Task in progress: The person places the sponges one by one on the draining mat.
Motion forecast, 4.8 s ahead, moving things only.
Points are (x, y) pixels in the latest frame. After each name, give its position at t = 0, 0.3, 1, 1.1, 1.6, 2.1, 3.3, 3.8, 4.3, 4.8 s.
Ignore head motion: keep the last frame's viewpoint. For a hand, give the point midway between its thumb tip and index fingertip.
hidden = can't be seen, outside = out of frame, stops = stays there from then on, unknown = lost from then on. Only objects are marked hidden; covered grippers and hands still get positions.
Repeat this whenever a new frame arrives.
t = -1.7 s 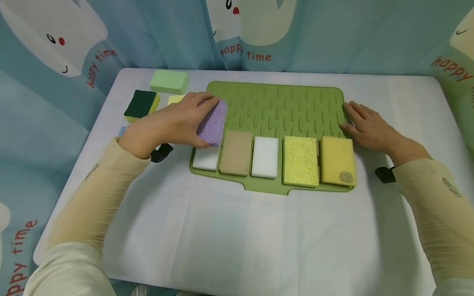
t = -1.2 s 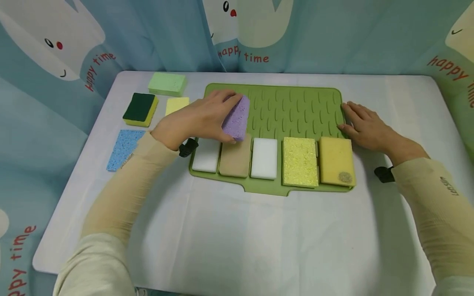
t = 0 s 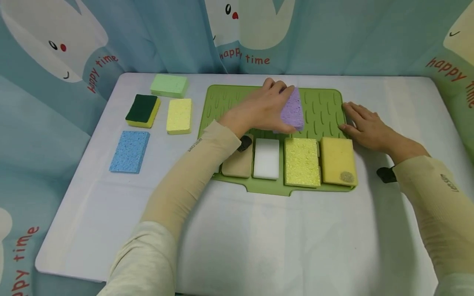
purple sponge: (290, 109) (292, 111) (309, 108) (312, 108) (327, 111) (332, 113) hidden (334, 115) (331, 115) (330, 116)
left hand: (304, 109) (306, 110) (323, 108) (327, 108) (342, 111) (345, 114) unknown

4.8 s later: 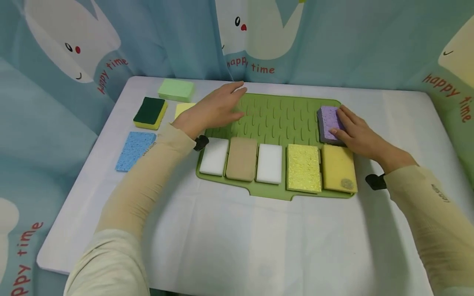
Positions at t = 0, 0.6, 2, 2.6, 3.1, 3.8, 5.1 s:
pale yellow sponge: (184, 111) (184, 111) (187, 120) (187, 120) (187, 119) (210, 108) (264, 115)
left hand: (255, 102) (217, 103) (199, 119) (199, 119) (199, 118) (221, 107) (275, 115)

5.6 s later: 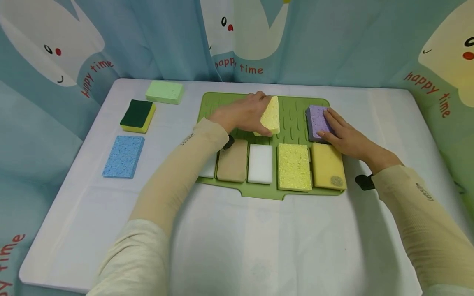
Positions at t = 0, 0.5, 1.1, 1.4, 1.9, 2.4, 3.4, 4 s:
pale yellow sponge: (268, 116) (283, 118) (295, 119) stops
left hand: (280, 115) (295, 119) (309, 122) (309, 123) (309, 117) (294, 100) (250, 100) (224, 107)

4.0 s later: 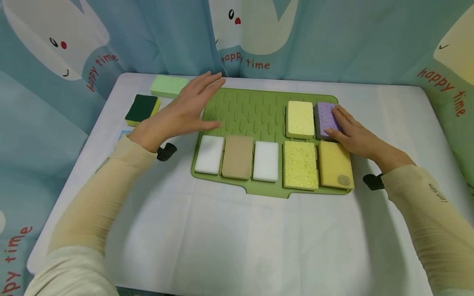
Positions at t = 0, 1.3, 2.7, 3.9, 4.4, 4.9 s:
blue sponge: (124, 135) (124, 135) (124, 135) (142, 147) (143, 147) (150, 148)
left hand: (231, 103) (182, 122) (162, 156) (152, 155) (152, 154) (155, 152)

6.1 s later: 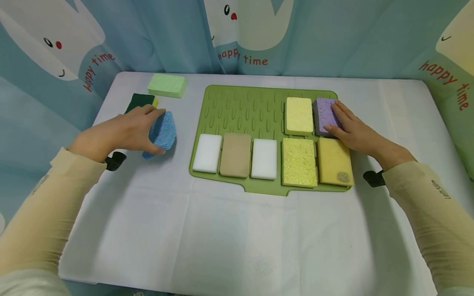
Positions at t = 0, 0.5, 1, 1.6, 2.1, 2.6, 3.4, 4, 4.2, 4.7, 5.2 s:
blue sponge: (160, 133) (167, 119) (180, 111) (198, 109) (215, 108) (232, 107) (253, 109) (267, 111) (268, 114) stops
left hand: (173, 130) (180, 117) (195, 111) (212, 109) unknown

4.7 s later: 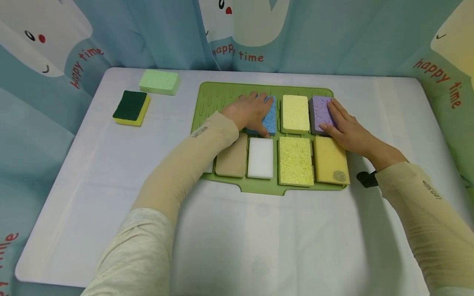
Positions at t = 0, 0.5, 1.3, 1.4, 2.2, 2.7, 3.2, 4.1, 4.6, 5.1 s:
left hand: (281, 117) (283, 115) (253, 98) (249, 97) (211, 96) (186, 98) (163, 101) (152, 108) (146, 104) (148, 103)

